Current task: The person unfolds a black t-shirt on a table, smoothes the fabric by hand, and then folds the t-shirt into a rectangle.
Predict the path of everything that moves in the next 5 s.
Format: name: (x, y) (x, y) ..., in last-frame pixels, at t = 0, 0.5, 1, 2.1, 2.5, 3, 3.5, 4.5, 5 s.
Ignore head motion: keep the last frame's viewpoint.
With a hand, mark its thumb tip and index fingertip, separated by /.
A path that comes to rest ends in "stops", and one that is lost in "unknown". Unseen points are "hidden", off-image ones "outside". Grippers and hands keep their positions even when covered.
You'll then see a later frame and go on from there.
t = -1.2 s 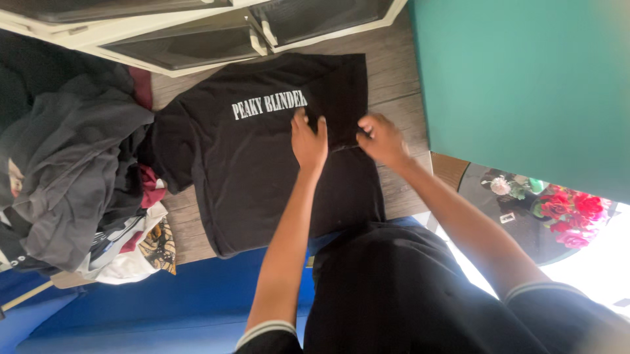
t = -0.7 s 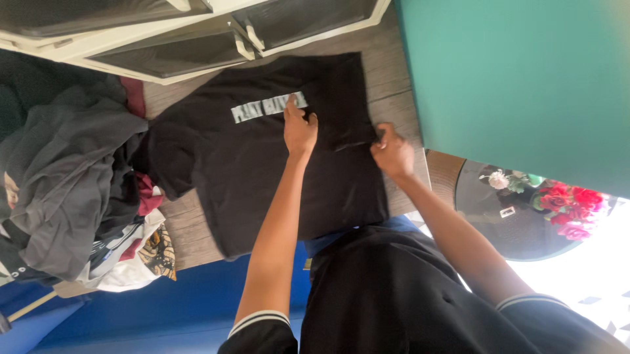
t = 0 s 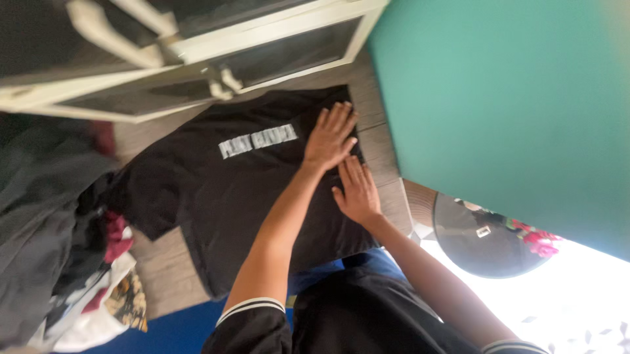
black Peaky Blinders t-shirt: (264, 189) (264, 189) (264, 189) (271, 191) (257, 205) (258, 193) (266, 190) (266, 188) (271, 187)
left hand: (356, 138)/(353, 113) (351, 156)/(354, 131) (262, 150)/(241, 131) (165, 217)/(157, 222) (164, 211)/(161, 208) (209, 221)/(196, 204) (207, 214)/(200, 208) (213, 206)/(207, 204) (204, 208)/(194, 199)
right hand: (335, 189)/(344, 160) (332, 190)/(342, 162) (334, 191)/(342, 163) (267, 245)/(258, 223) (264, 244)/(256, 221) (234, 216)/(236, 201) (183, 197)/(185, 181) (212, 154)/(226, 157) (230, 163)/(238, 161)

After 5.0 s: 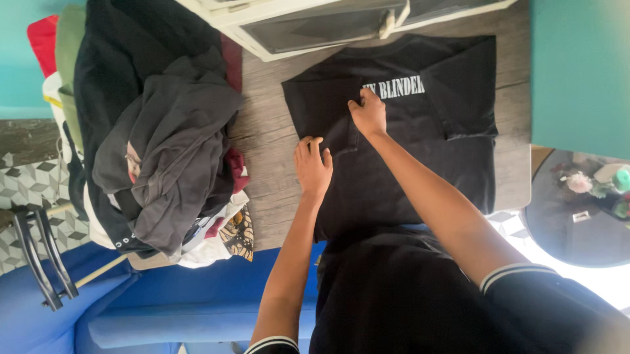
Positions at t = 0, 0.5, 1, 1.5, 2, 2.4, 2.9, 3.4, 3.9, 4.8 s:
black Peaky Blinders t-shirt: (396, 136) (401, 137) (399, 129) (402, 131) (407, 134) (397, 138) (404, 141) (404, 141) (386, 133) (382, 139)
left hand: (327, 149)/(320, 139) (362, 146)/(356, 133) (444, 73)/(424, 78) (422, 79)/(407, 84) (488, 73)/(473, 55) (482, 40)/(462, 52) (487, 100)/(502, 68) (429, 96)/(437, 62) (347, 138)/(342, 131) (312, 103)/(303, 82)
right hand: (351, 103)/(359, 102) (394, 108)/(407, 92) (454, 128)/(463, 123) (446, 133)/(452, 131) (467, 135)/(485, 115) (465, 137)/(481, 118) (460, 142)/(479, 118) (458, 141)/(476, 121) (347, 113)/(356, 117) (368, 133)/(379, 123)

